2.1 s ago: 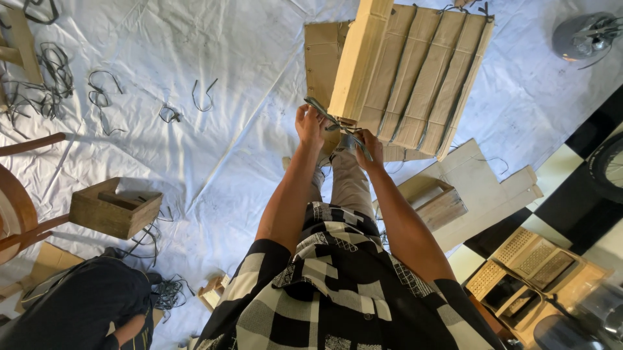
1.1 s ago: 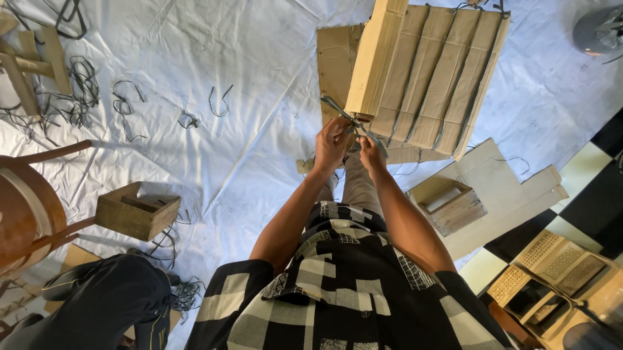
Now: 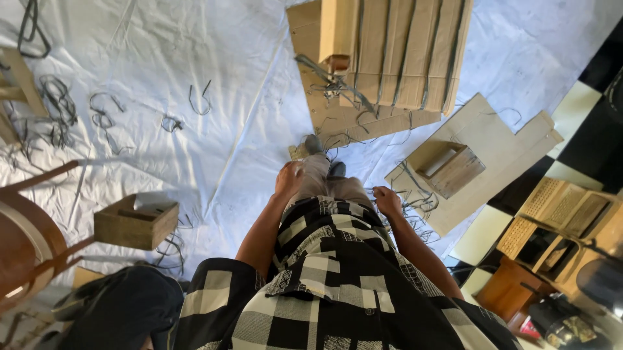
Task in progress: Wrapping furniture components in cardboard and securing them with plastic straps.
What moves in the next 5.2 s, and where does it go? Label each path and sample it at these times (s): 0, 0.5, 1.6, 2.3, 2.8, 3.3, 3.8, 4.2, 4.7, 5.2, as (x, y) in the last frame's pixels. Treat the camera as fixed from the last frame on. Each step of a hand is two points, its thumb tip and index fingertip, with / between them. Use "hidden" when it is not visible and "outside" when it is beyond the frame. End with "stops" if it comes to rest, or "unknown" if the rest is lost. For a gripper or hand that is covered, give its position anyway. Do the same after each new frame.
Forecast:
long grey plastic strap: hidden hidden hidden hidden hidden hidden hidden (357, 191) (349, 178) (332, 167)
left hand: (303, 170)/(303, 164) (287, 214)/(287, 211) (287, 197)/(287, 194) (252, 164)/(255, 160) (279, 176)/(281, 173) (267, 175)/(267, 170) (302, 159)/(303, 156) (323, 158)/(325, 157) (333, 178)/(336, 177) (353, 141)/(348, 148)
right hand: (375, 190)/(372, 189) (368, 206)/(367, 204) (371, 227)/(373, 224) (327, 227)/(326, 222) (309, 237)/(309, 234) (311, 221)/(309, 218) (337, 201)/(335, 201) (327, 195)/(328, 195) (329, 187)/(330, 185) (330, 189)/(332, 190)

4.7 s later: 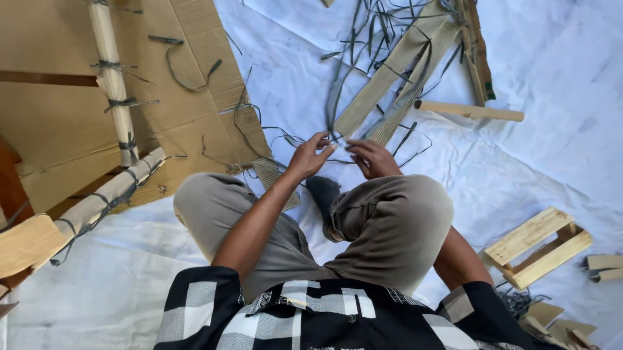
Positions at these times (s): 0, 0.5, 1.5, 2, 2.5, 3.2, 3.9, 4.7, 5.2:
long grey plastic strap: (336, 97) (308, 146) (247, 156) (279, 141) (278, 140) (276, 145) (278, 144) (280, 143) (282, 140)
left hand: (333, 149)/(330, 138) (226, 118)/(249, 128) (230, 199)/(233, 200) (264, 201)/(261, 200) (259, 192)/(255, 189) (242, 200)/(243, 199) (245, 199)/(243, 196) (243, 197)/(239, 193) (242, 194)/(242, 191)
right hand: (352, 158)/(349, 153) (357, 152)/(362, 148) (250, 168)/(234, 156) (253, 198)/(254, 190) (262, 206)/(266, 201) (255, 210)/(259, 206) (251, 208)/(251, 202) stops

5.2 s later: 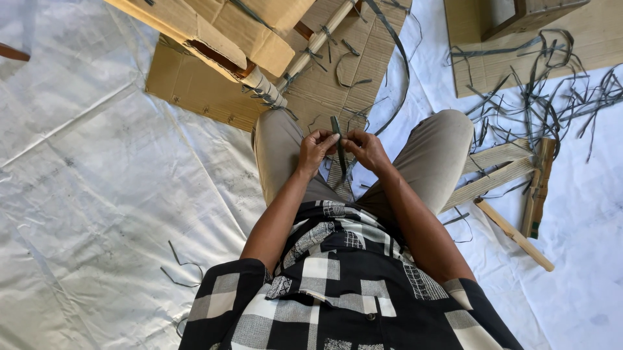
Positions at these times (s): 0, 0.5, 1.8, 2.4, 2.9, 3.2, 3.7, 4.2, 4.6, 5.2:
left hand: (337, 135)/(334, 136) (334, 134)/(330, 131) (338, 136)/(336, 132) (340, 138)/(337, 131) (339, 136)/(335, 129) (340, 137)/(337, 132) (343, 138)/(341, 136) (348, 155)/(348, 140) (350, 158)/(352, 151) (344, 144)/(341, 132)
right hand: (343, 141)/(343, 140) (344, 140)/(344, 142) (341, 140)/(341, 144) (343, 142)/(343, 144) (344, 139)/(346, 141) (342, 138)/(344, 139) (344, 144)/(344, 143) (352, 135)/(354, 135) (372, 120)/(370, 120) (348, 142)/(346, 139)

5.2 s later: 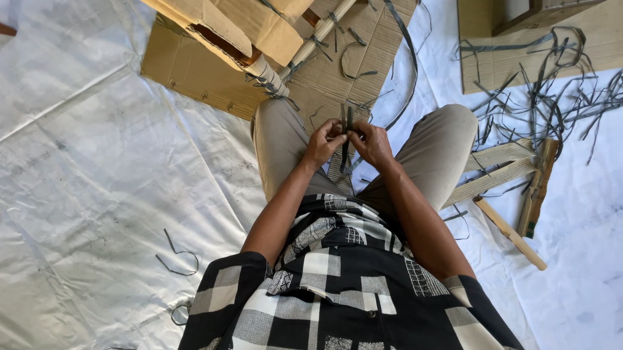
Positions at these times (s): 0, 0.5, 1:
left hand: (347, 136)/(345, 123) (349, 112)/(349, 117) (359, 95)/(353, 80)

